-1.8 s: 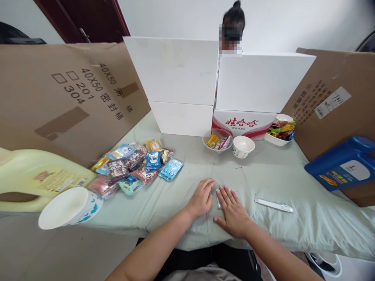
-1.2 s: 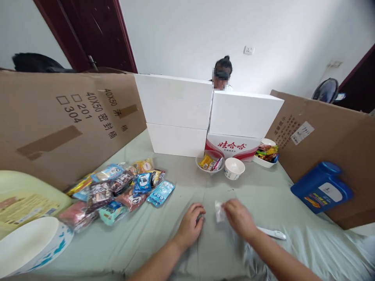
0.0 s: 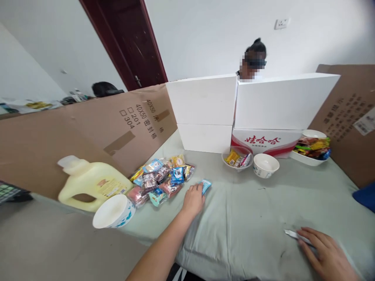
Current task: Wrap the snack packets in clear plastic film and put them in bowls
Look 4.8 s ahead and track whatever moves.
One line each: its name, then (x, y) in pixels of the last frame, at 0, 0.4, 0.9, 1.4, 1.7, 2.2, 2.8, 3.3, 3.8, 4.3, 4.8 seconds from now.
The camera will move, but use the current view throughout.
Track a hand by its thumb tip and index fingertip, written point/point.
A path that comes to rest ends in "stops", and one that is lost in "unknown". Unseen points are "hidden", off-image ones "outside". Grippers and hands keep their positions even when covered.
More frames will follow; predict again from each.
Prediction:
light blue snack packet: (204, 187) (237, 230) (238, 228) (245, 227) (241, 227) (243, 222) (243, 222) (248, 218) (228, 185) (243, 156) (237, 159)
clear plastic film: (204, 187) (238, 230) (239, 228) (247, 228) (241, 222) (240, 212) (247, 228) (247, 243) (243, 219) (243, 219) (240, 234)
white utility knife: (301, 238) (295, 237) (245, 225) (324, 249) stops
left hand: (203, 195)/(204, 185) (229, 209)/(230, 203) (226, 228)/(231, 221) (237, 224)/(238, 228) (203, 211)/(201, 211) (225, 215)/(229, 206) (218, 250)/(222, 250) (245, 232)/(247, 211) (225, 181)/(227, 179) (241, 156)/(241, 152) (227, 202)/(228, 194)
right hand: (300, 243)/(297, 232) (296, 240)/(288, 232) (255, 238)/(242, 231) (256, 242)/(254, 218) (276, 227)/(271, 224) (251, 229)/(248, 215) (272, 262)/(274, 262) (256, 216)/(244, 205) (255, 217)/(245, 207) (256, 217)/(245, 206) (246, 219)/(244, 201)

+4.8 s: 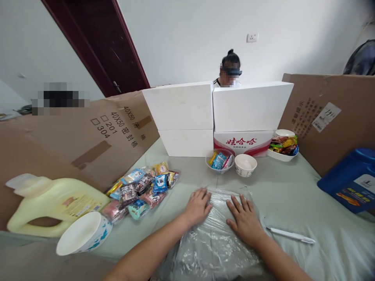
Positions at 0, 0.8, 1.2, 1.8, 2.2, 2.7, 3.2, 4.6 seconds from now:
clear plastic film: (216, 234) (220, 226) (219, 217) (217, 215) (219, 217) (208, 217) (216, 218) (217, 211)
left hand: (211, 205)/(212, 197) (189, 234)/(189, 238) (195, 202)/(196, 193) (196, 201)/(197, 195) (226, 230)/(228, 210) (196, 214)/(196, 196) (185, 234)/(191, 237) (216, 222)/(213, 203)
right hand: (230, 219)/(227, 201) (259, 251)/(258, 251) (252, 210)/(251, 201) (250, 209)/(250, 200) (251, 210)/(249, 202) (228, 224)/(228, 204) (257, 244)/(252, 243) (226, 229)/(230, 206)

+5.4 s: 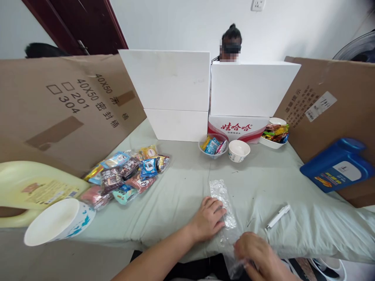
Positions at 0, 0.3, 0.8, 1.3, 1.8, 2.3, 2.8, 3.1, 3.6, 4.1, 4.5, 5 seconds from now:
clear plastic film: (227, 219) (221, 201) (218, 198) (219, 197) (221, 202) (221, 198) (216, 195) (219, 196) (216, 195) (239, 155) hidden hidden
left hand: (224, 222)/(228, 211) (212, 209)/(216, 192) (215, 201)/(218, 199) (216, 196)/(221, 190) (217, 197)/(222, 191) (217, 204)/(224, 189) (210, 194)/(218, 187) (217, 202)/(217, 202) (212, 196)/(216, 194) (210, 192)/(214, 192) (212, 194)/(215, 191) (150, 162)/(142, 157)
right hand: (245, 255)/(236, 257) (223, 190)/(220, 191) (219, 185)/(218, 186) (219, 206)/(218, 191) (226, 224)/(220, 214) (222, 209)/(218, 210) (220, 189)/(220, 192) (221, 187)/(222, 190) (220, 197)/(215, 192) (238, 160)/(236, 158) (230, 155)/(235, 157) unknown

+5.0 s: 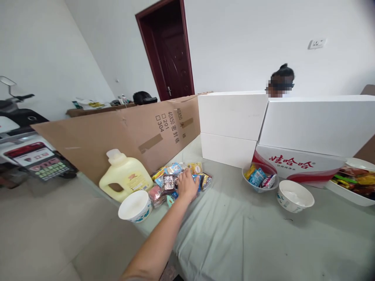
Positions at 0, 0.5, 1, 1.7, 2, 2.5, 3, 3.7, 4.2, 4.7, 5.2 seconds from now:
dark blue snack packet: (196, 181) (238, 206) (268, 254) (280, 268) (273, 259) (273, 256) (281, 260) (250, 178) (260, 176) (261, 177) (257, 179)
clear plastic film: (196, 181) (235, 202) (269, 252) (286, 269) (269, 246) (277, 247) (267, 254) (267, 254) (267, 254) (267, 254) (259, 265)
white utility knife: hidden outside (296, 267) outside stops
left hand: (198, 178)/(193, 171) (234, 209)/(235, 200) outside (275, 263)/(280, 259) (241, 220)/(240, 224) (263, 257)/(267, 244) (272, 279)/(279, 268) (256, 175)/(254, 174) (262, 172)/(260, 170) (260, 182)/(261, 175) (238, 275)/(234, 258)

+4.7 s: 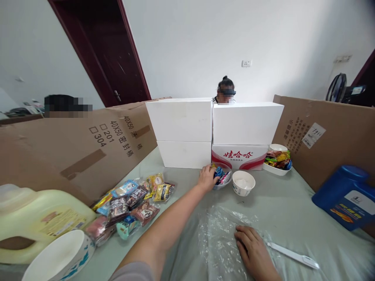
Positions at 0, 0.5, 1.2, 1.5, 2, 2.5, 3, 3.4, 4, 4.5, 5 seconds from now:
clear plastic film: (226, 242) (220, 255) (218, 261) (215, 244) (215, 245) (220, 237) (215, 246) (214, 246) (212, 242) (209, 238) (212, 241)
left hand: (217, 178)/(218, 172) (204, 275)/(200, 260) (183, 260)/(182, 271) (184, 231)/(186, 232) (194, 228)/(192, 223) (197, 220)/(202, 216) (195, 229)/(196, 228) (194, 231)/(192, 226) (193, 224)/(188, 217) (187, 216)/(188, 210) (189, 223)/(187, 223)
right hand: (239, 241)/(234, 237) (236, 242)/(234, 225) outside (250, 251)/(248, 253) (243, 224)/(242, 223) (244, 218)/(241, 216) (242, 233)/(240, 233) (243, 230)/(242, 233) (235, 236)/(232, 234) (235, 238)/(233, 223) (240, 240)/(236, 227)

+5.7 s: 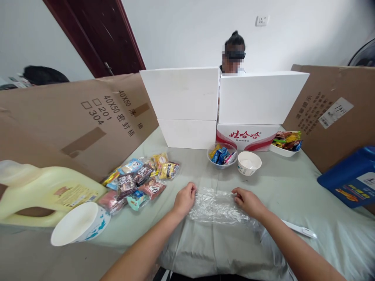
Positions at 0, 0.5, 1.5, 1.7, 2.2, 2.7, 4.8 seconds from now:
clear plastic film: (216, 206) (226, 213) (220, 207) (219, 206) (220, 206) (231, 213) (235, 236)
left hand: (192, 191)/(195, 190) (226, 225)/(230, 205) (230, 228)/(239, 220) (230, 228)/(238, 220) (231, 240)/(236, 214) (196, 216)/(201, 219) (232, 236)/(241, 218)
right hand: (237, 198)/(232, 195) (246, 193)/(242, 190) (257, 202)/(253, 199) (256, 197)/(252, 192) (228, 249)/(227, 213) (264, 234)/(257, 234) unknown

